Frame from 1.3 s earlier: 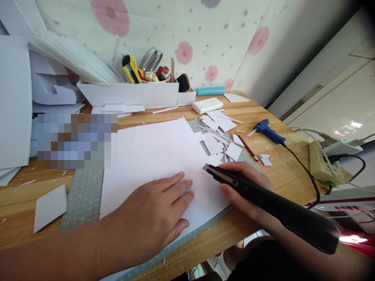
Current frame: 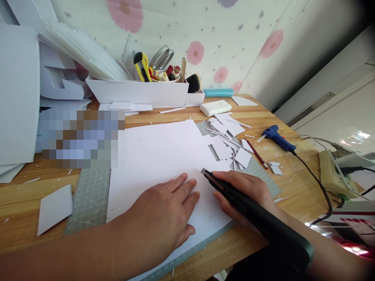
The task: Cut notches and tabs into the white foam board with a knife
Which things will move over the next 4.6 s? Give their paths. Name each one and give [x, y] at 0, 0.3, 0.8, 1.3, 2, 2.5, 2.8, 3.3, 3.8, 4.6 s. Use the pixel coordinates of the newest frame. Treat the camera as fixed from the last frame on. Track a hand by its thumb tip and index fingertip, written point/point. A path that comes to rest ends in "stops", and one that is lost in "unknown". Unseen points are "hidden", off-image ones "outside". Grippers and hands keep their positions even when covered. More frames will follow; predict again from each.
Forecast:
black utility knife: [257, 215] [262, 225] [272, 242] outside [286, 223] [251, 197] [250, 199] [247, 203] [277, 252] outside
right hand: [218, 193]/[211, 178] [220, 199]/[212, 183] [227, 210]/[218, 195] [250, 242]/[234, 225] [234, 199]/[232, 181] [217, 182]/[215, 169] [215, 184]/[212, 169] [217, 189]/[209, 175] [234, 225]/[223, 206] [255, 276]/[247, 267]

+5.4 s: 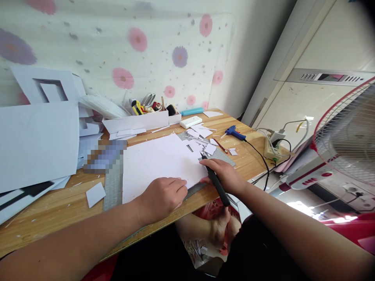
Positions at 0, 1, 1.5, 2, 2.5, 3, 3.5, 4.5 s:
black utility knife: [215, 181] [249, 174] [233, 164] [253, 178] [259, 182] [253, 178] [249, 179] [249, 193]
large notched white foam board: [159, 169] [150, 173] [135, 153] [164, 152] [165, 151] [169, 153] [168, 153] [115, 197]
left hand: [182, 190]/[184, 192] [198, 218]/[185, 196] [178, 236]/[176, 216] [207, 248]/[204, 227] [209, 251]/[203, 233] [210, 243]/[209, 235] [192, 231]/[186, 218] unknown
right hand: [200, 180]/[198, 165] [230, 162]/[233, 145] [198, 169]/[198, 160] [216, 171]/[216, 158] [220, 174]/[221, 163] [217, 171]/[219, 161] [213, 171]/[217, 161] [213, 202]/[206, 173]

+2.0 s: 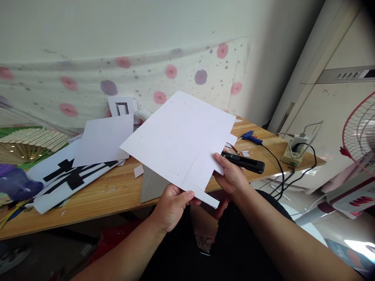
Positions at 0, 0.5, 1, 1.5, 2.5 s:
black utility knife: [243, 162] [245, 164] [244, 163] [241, 164] [234, 169]
large notched white foam board: [182, 142] [182, 142] [185, 144] [184, 145] [152, 164]
left hand: [198, 192]/[200, 186] [200, 194]/[200, 191] [202, 192]/[205, 194] [192, 184]/[191, 182] unknown
right hand: [213, 154]/[218, 149] [215, 155]/[220, 151] [215, 155]/[220, 151] [213, 156]/[219, 151] [206, 169]/[207, 156]

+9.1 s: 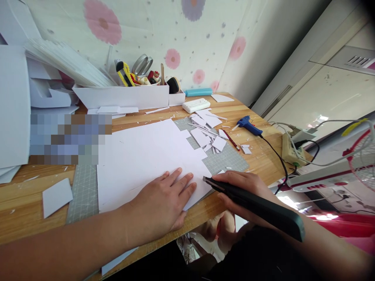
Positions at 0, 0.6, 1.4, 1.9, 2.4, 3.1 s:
black utility knife: [253, 205] [265, 233] [258, 204] [233, 181] [235, 184] [260, 237]
right hand: [221, 193]/[211, 182] [231, 209]/[220, 195] [224, 188]/[221, 176] [208, 174]/[204, 163] [208, 179]/[202, 169] [230, 212]/[221, 200]

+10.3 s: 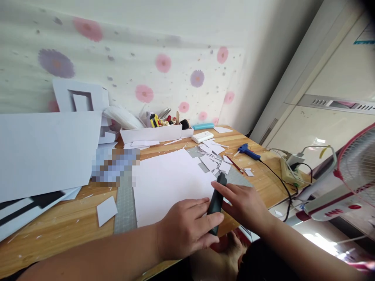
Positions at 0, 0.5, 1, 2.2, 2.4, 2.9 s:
black utility knife: [216, 203] [238, 197] [243, 198] [250, 191] [250, 184] [246, 160]
narrow white foam strip: hidden hidden [226, 199] [233, 191] [233, 181] [235, 157]
left hand: [220, 241]/[222, 218] [200, 227]/[204, 202] [201, 228]/[207, 201] [204, 226]/[206, 198] [204, 226]/[206, 193] [202, 218]/[203, 191]
right hand: [225, 197]/[212, 185] [233, 197]/[225, 195] [233, 201]/[229, 196] [237, 194]/[235, 187] [235, 186]/[237, 179] [235, 159]/[240, 154]

